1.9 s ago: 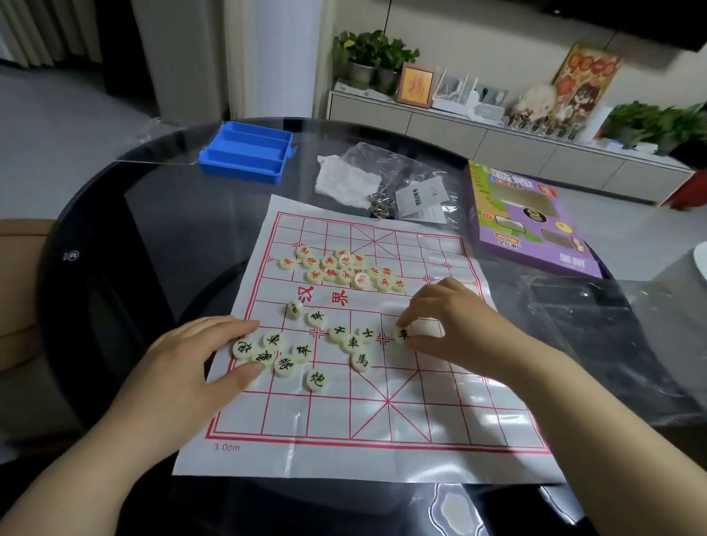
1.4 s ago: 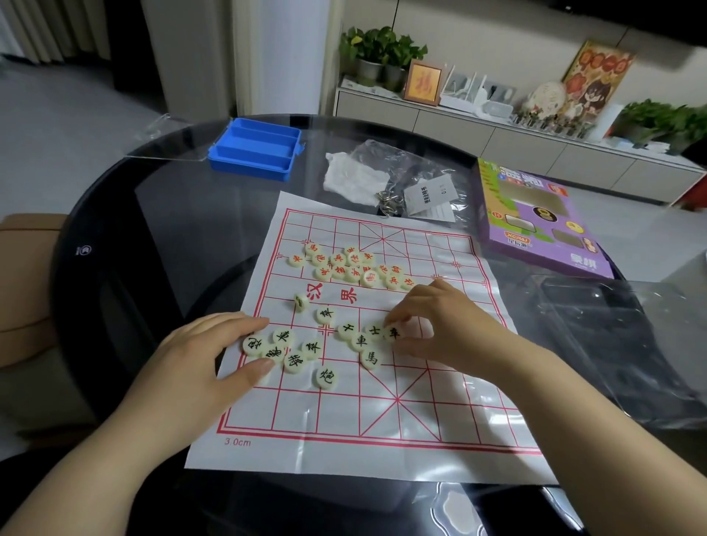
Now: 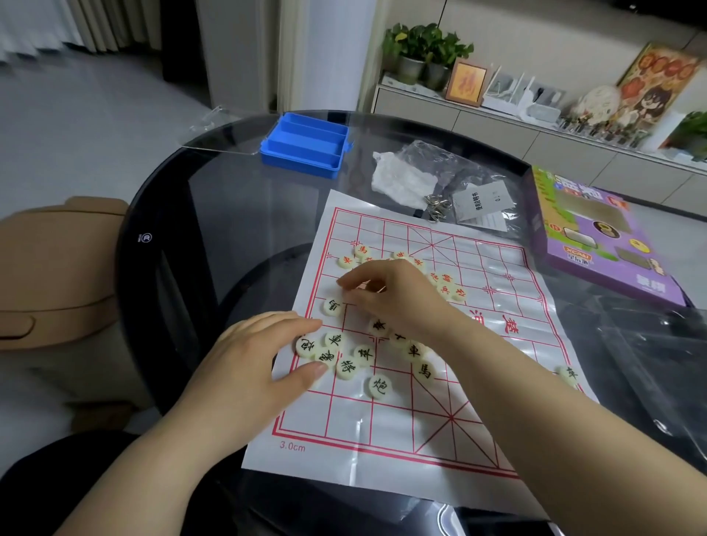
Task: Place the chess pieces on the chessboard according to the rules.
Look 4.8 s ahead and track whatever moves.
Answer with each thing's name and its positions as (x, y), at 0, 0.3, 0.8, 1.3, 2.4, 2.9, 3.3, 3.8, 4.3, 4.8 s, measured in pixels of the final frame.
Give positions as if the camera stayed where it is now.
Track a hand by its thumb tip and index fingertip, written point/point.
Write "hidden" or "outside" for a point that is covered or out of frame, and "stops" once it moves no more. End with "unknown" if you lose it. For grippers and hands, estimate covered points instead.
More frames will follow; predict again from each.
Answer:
round chess piece, black soldier 卒: (379, 326) (378, 323) (444, 299) (387, 309) (378, 334) stops
right hand: (345, 286)/(330, 278) (368, 321)/(353, 306) (430, 300)/(417, 293) (373, 304)/(360, 293) (372, 324)/(371, 299) (429, 362)/(425, 338) (433, 392)/(428, 371) (450, 345)/(430, 319) (445, 345)/(432, 325) (413, 325)/(384, 297)

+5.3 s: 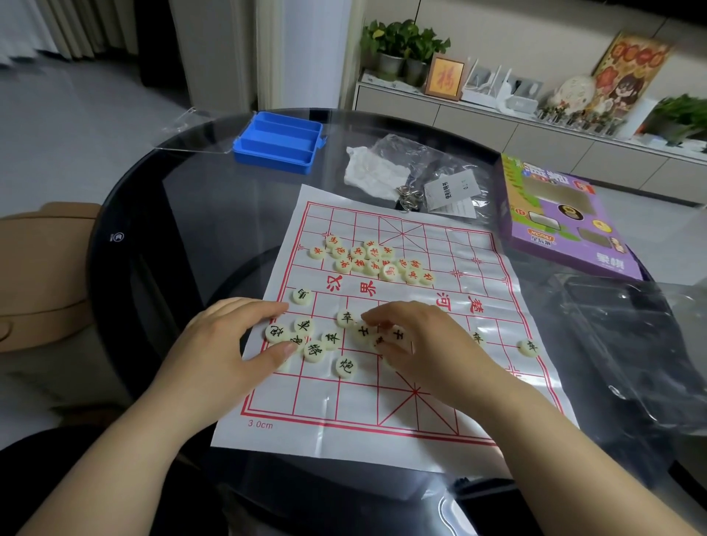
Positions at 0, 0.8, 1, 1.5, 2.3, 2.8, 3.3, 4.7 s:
round chess piece, black horse 馬: (302, 295) (302, 295) (302, 295) (302, 301) (302, 325) stops
round chess piece, black cannon 炮: (275, 333) (275, 333) (275, 333) (275, 333) (275, 333) (270, 326) (331, 285) (511, 369)
round chess piece, black elephant 象: hidden (280, 357) (279, 359) (275, 359) (250, 359) stops
round chess piece, black chariot 車: hidden (295, 342) (293, 342) (293, 342) (272, 349) (266, 349) stops
left hand: (292, 332)/(288, 289) (281, 343)/(276, 290) (277, 347)/(273, 290) (280, 348)/(279, 290) (283, 360)/(267, 306) (211, 321)/(225, 277) (247, 328)/(235, 289) (363, 406)/(354, 378)
right hand: (372, 323)/(347, 294) (365, 337)/(337, 314) (341, 299)/(314, 277) (308, 301)/(276, 284) (298, 334)/(269, 306) (262, 325)/(236, 301) (315, 289)/(308, 274) (497, 361)/(501, 350)

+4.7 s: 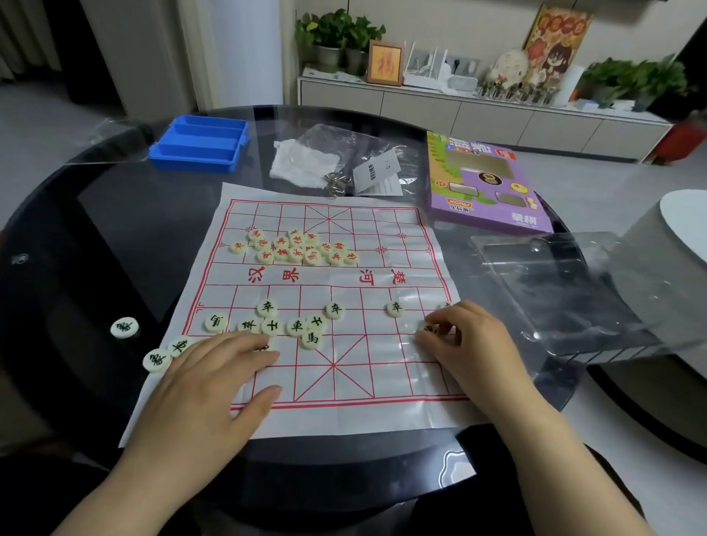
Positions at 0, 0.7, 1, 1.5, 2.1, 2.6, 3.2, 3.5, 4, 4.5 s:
round chess piece, black elephant 象: (125, 327) (125, 327) (125, 327) (125, 327) (129, 323) (148, 311) (344, 351) (377, 354) (377, 394) (378, 395)
left hand: (275, 384)/(275, 361) (281, 367)/(276, 354) (260, 377)/(277, 342) (92, 323)/(99, 292) (88, 332)/(95, 299) (89, 323)/(105, 298) (208, 355)/(200, 303) (201, 360)/(196, 305) (198, 368)/(196, 316) (178, 354)/(184, 307)
right hand: (415, 324)/(420, 313) (421, 331)/(426, 322) (432, 328)/(434, 306) (234, 289)/(215, 267) (96, 323)/(89, 303) (115, 308)/(118, 291) (327, 363)/(322, 341) (365, 351)/(353, 326) (360, 406)/(353, 394) (336, 308)/(318, 287)

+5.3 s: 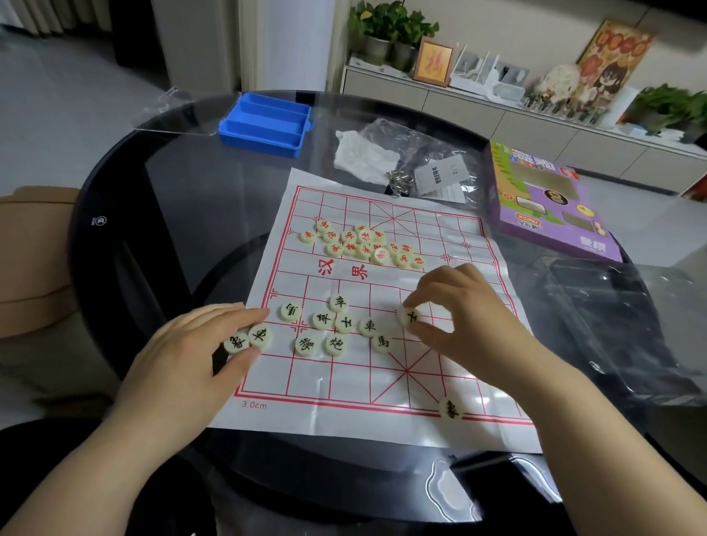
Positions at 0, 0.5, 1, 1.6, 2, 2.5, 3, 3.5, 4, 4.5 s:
round chess piece, black cannon 炮: (336, 344) (336, 344) (336, 344) (336, 344) (336, 344) (336, 344) (336, 344) (338, 343) (347, 349) (354, 345)
round chess piece, black elephant 象: (451, 409) (451, 409) (492, 410) hidden hidden hidden (477, 406) hidden hidden hidden
round chess piece, black advisor 士: (410, 316) (431, 411) (453, 403) (446, 409) stops
round chess piece, black elephant 象: (236, 341) (236, 341) (236, 341) (236, 341) (236, 341) (236, 341) (241, 346) (247, 359) stops
left hand: (257, 344)/(264, 303) (252, 347)/(264, 313) (250, 343)/(264, 310) (255, 345)/(266, 311) (261, 346)/(267, 312) (256, 344)/(259, 291) (258, 347)/(264, 306) (259, 371)/(267, 318) (354, 303)/(364, 282) (323, 299)/(326, 292)
right hand: (400, 313)/(391, 291) (423, 417)/(418, 401) (446, 406)/(442, 395) (387, 329)/(379, 295) (369, 328)/(364, 311) (319, 304)/(298, 287) (370, 314)/(349, 302) (321, 336)/(312, 305) (338, 370)/(333, 353) (348, 363)/(343, 349)

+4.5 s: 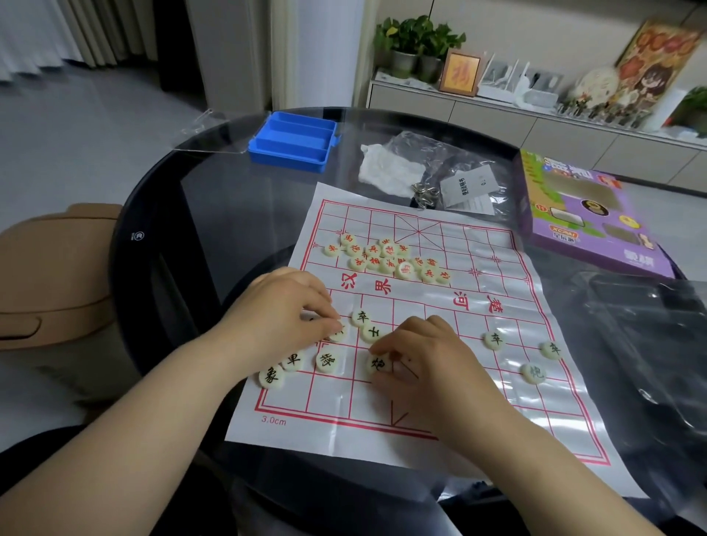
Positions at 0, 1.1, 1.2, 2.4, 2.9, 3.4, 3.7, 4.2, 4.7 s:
round chess piece, black cannon 炮: (377, 362) (318, 333) stops
round chess piece, black advisor 士: (371, 332) (371, 332) (371, 332) (371, 332) (371, 332) (371, 332) (371, 332) (373, 331) (366, 317)
round chess piece, black soldier 卒: (338, 330) (297, 329) (296, 330) (287, 298) (299, 302) stops
left hand: (346, 314)/(348, 307) (309, 331)/(315, 304) (309, 333)/(315, 306) (292, 287)/(303, 262) (316, 303)/(297, 285) (302, 295)/(301, 274) (299, 291)/(294, 258) (379, 317)/(398, 284) (384, 315)/(395, 294)
right hand: (370, 382)/(365, 366) (308, 333)/(302, 300) (318, 333)/(310, 306) (381, 320)/(369, 303) (405, 351)/(400, 335) (426, 348)/(415, 336) (429, 341)/(425, 328) (400, 385)/(399, 357) (402, 389)/(409, 365)

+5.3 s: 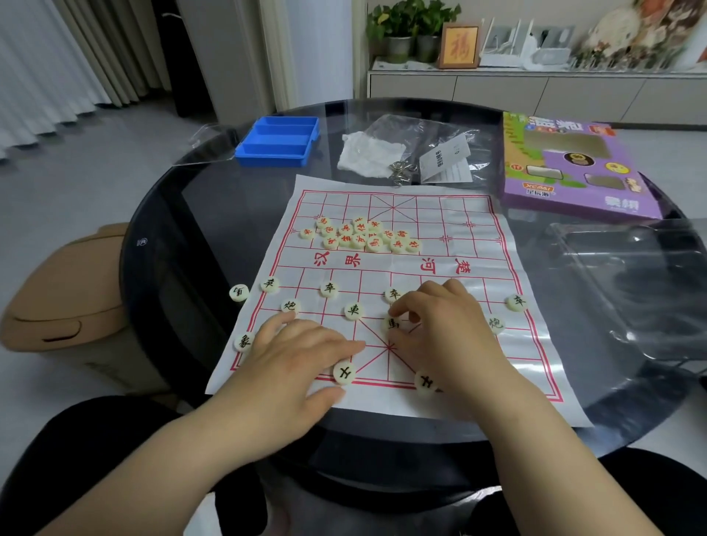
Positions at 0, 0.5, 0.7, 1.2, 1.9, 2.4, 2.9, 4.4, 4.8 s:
round chess piece, black chariot 車: (353, 311) (353, 311) (353, 311) (354, 310) (440, 360) (549, 392) hidden (555, 391) hidden
round chess piece, black horse 馬: (392, 324) (392, 326) (392, 326) (392, 323) (539, 313) (604, 340) (534, 359) hidden hidden
right hand: (382, 307)/(377, 287) (385, 311)/(381, 277) (393, 309)/(377, 278) (380, 309)/(378, 286) (519, 322)/(535, 316) (576, 340)/(596, 341) (516, 362)/(515, 344) (415, 391)/(419, 373) (457, 362)/(457, 340)

